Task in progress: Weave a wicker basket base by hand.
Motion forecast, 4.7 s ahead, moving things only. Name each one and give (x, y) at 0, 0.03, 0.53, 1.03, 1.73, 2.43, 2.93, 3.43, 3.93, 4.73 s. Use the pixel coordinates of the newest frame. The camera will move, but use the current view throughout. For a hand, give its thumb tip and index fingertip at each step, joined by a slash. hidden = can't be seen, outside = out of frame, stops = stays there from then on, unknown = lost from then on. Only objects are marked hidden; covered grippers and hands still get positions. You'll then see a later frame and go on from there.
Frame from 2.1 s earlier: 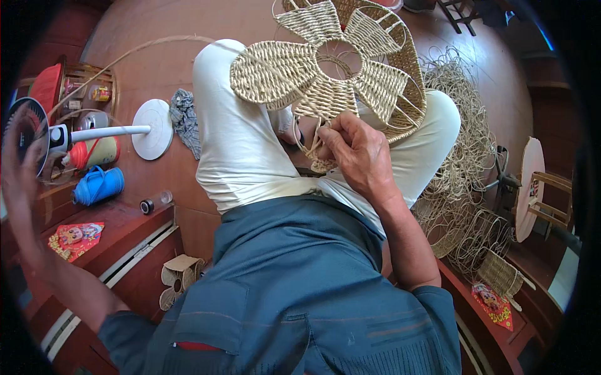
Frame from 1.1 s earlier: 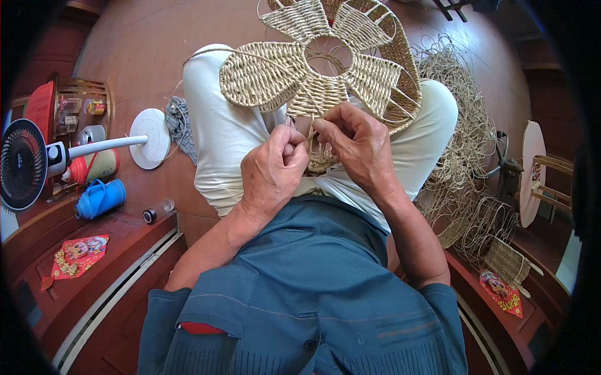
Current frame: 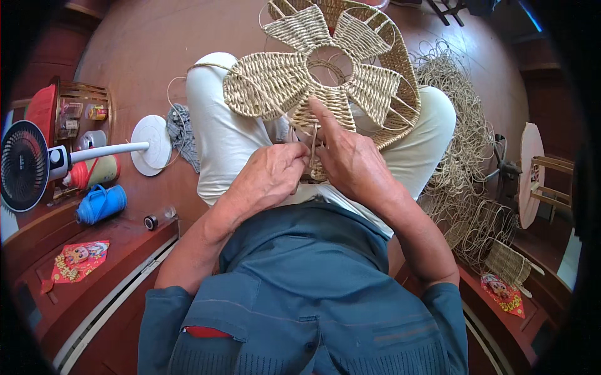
long straw weaving cord: (261, 90) (261, 91) (294, 126) (360, 127) (339, 129) (262, 134) (269, 133) (271, 135) (361, 154) (413, 181)
left hand: (305, 162)/(303, 158) (306, 162)/(304, 158) (305, 163)/(304, 154) (328, 162)/(326, 158) (331, 164)/(338, 156) (332, 177)/(340, 155) (338, 175)/(339, 160) (337, 170)/(336, 163) (355, 209)/(340, 200) (347, 204)/(329, 198)
right hand: (323, 146)/(319, 100) (323, 145)/(319, 99) (364, 162)/(362, 155) (426, 129)/(428, 123) (360, 146)/(376, 108) (357, 151)/(374, 105) (369, 170)/(383, 165) (371, 170)/(381, 169) (422, 186)/(429, 173) (520, 254)/(525, 249)

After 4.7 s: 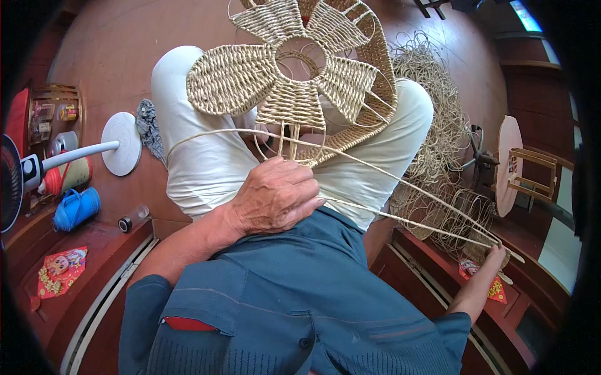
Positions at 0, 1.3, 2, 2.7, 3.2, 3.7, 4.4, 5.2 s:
long straw weaving cord: (385, 172) (358, 137) (373, 123) (359, 147) (305, 146) (260, 132) (248, 149) (195, 173)
left hand: (321, 202)/(302, 197) (303, 145)/(300, 168) (314, 124)/(317, 116) (288, 152)/(312, 101) (256, 139)/(263, 122) (240, 84)/(237, 79) (225, 159)/(231, 149) (68, 182)/(66, 178)
right hand: (494, 242)/(498, 237) (485, 187)/(485, 180) (305, 187)/(309, 151) (301, 178)/(302, 157) (304, 176)/(303, 153) (284, 173)/(278, 154) (275, 170)/(279, 159) (265, 161)/(280, 158)

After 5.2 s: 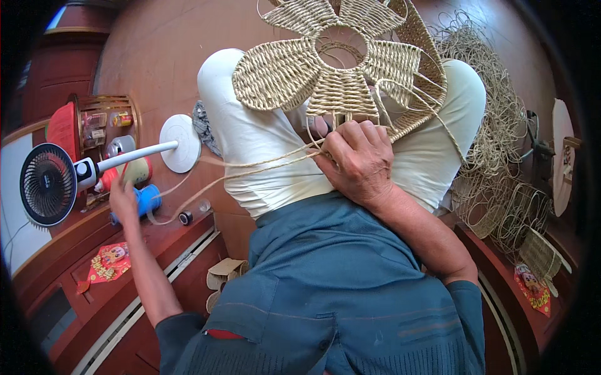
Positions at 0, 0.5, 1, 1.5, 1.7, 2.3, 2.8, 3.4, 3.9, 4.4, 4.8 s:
wicker basket with flower-pattern base: (340, 64) (345, 64) (347, 65) (344, 64) (344, 65) (346, 64) (347, 64) (348, 63) (344, 61) (352, 54) (348, 53)
long straw weaving cord: (254, 167) (307, 149) (236, 154) (295, 148) (306, 154) (302, 176) (210, 122) (250, 17) (299, 125) (295, 143) (256, 144)
left hand: (127, 178)/(125, 174) (286, 159)/(287, 149) (119, 193)/(117, 193) (270, 161)/(273, 132) (296, 162)/(297, 150) (274, 216)/(262, 208) (34, 132)/(35, 143) (110, 135)/(98, 101) (303, 140)/(301, 120) (279, 151)/(276, 136) (199, 150)/(205, 136)
right hand: (321, 152)/(335, 148) (320, 154)/(334, 150) (324, 150)/(335, 150) (327, 151)/(337, 149) (325, 151)/(336, 148) (324, 158)/(336, 149) (323, 152)/(337, 149) (324, 151)/(333, 146) (317, 158)/(319, 144) (313, 154)/(322, 144) (301, 149)/(309, 140)

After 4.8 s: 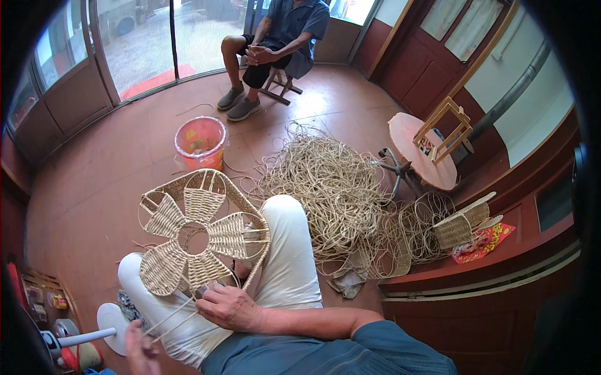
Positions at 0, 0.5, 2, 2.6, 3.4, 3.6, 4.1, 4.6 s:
long straw weaving cord: (174, 319) (166, 319) (174, 304) (174, 306) (168, 303) (171, 301) (173, 295) (177, 302)
left hand: (138, 331)/(138, 320) (100, 328)/(92, 320) (199, 312)/(190, 300) (195, 318)/(185, 307) (154, 330)/(150, 328) (193, 321)/(188, 311) (214, 302)/(211, 298) (218, 305)/(218, 303)
right hand: (202, 313)/(203, 306) (204, 306)/(207, 300) (213, 296)/(218, 291) (214, 296)/(219, 291) (214, 297)/(220, 291) (213, 295)/(219, 289) (217, 289)/(216, 280) (222, 293)/(201, 265)

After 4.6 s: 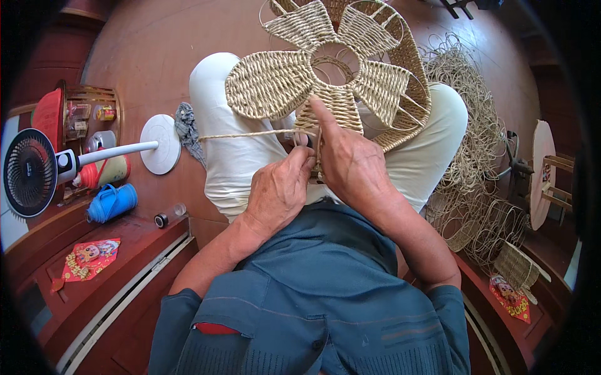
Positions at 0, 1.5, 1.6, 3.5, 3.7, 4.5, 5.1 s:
long straw weaving cord: (258, 133) (343, 137) (342, 137) (438, 181) (425, 180) (403, 152) (412, 148)
left hand: (310, 161)/(310, 158) (350, 174)/(346, 161) (350, 174)/(346, 160) (351, 159)/(349, 156) (343, 162)/(340, 161) (351, 153)/(347, 151) (351, 171)/(348, 159)
right hand: (324, 149)/(322, 101) (359, 152)/(362, 122) (357, 151)/(360, 121) (564, 250)/(566, 247) (543, 187)/(548, 172) (516, 166)/(518, 154) (364, 150)/(376, 103)

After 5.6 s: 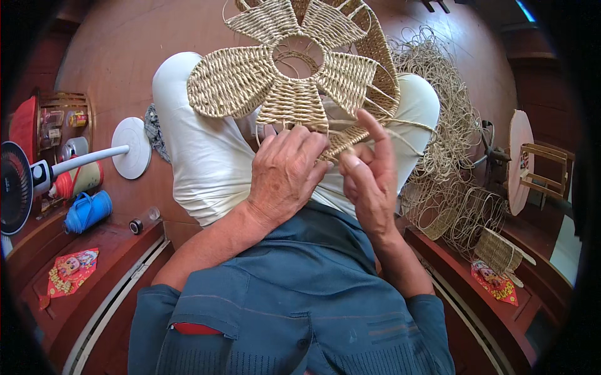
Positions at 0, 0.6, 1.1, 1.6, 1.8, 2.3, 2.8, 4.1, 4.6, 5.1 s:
long straw weaving cord: (385, 127) (419, 178) (358, 146) (405, 133) (369, 91) (356, 84) (356, 102) (335, 122) (226, 144) (187, 172)
left hand: (326, 162)/(321, 149) (326, 154)/(321, 149) (314, 150)/(305, 150) (312, 139)/(302, 139) (309, 138)/(299, 137) (294, 145)/(299, 116) (297, 153)/(296, 96) (263, 142)/(257, 137) (135, 147)/(149, 148) (79, 188)/(75, 188)
right hand: (348, 157)/(362, 111) (535, 212)/(534, 207) (387, 153)/(392, 129) (489, 161)/(491, 148) (359, 177)/(351, 155) (306, 168)/(303, 149) (313, 168)/(304, 161) (282, 168)/(275, 150) (268, 167)/(259, 154) (263, 159)/(266, 156)

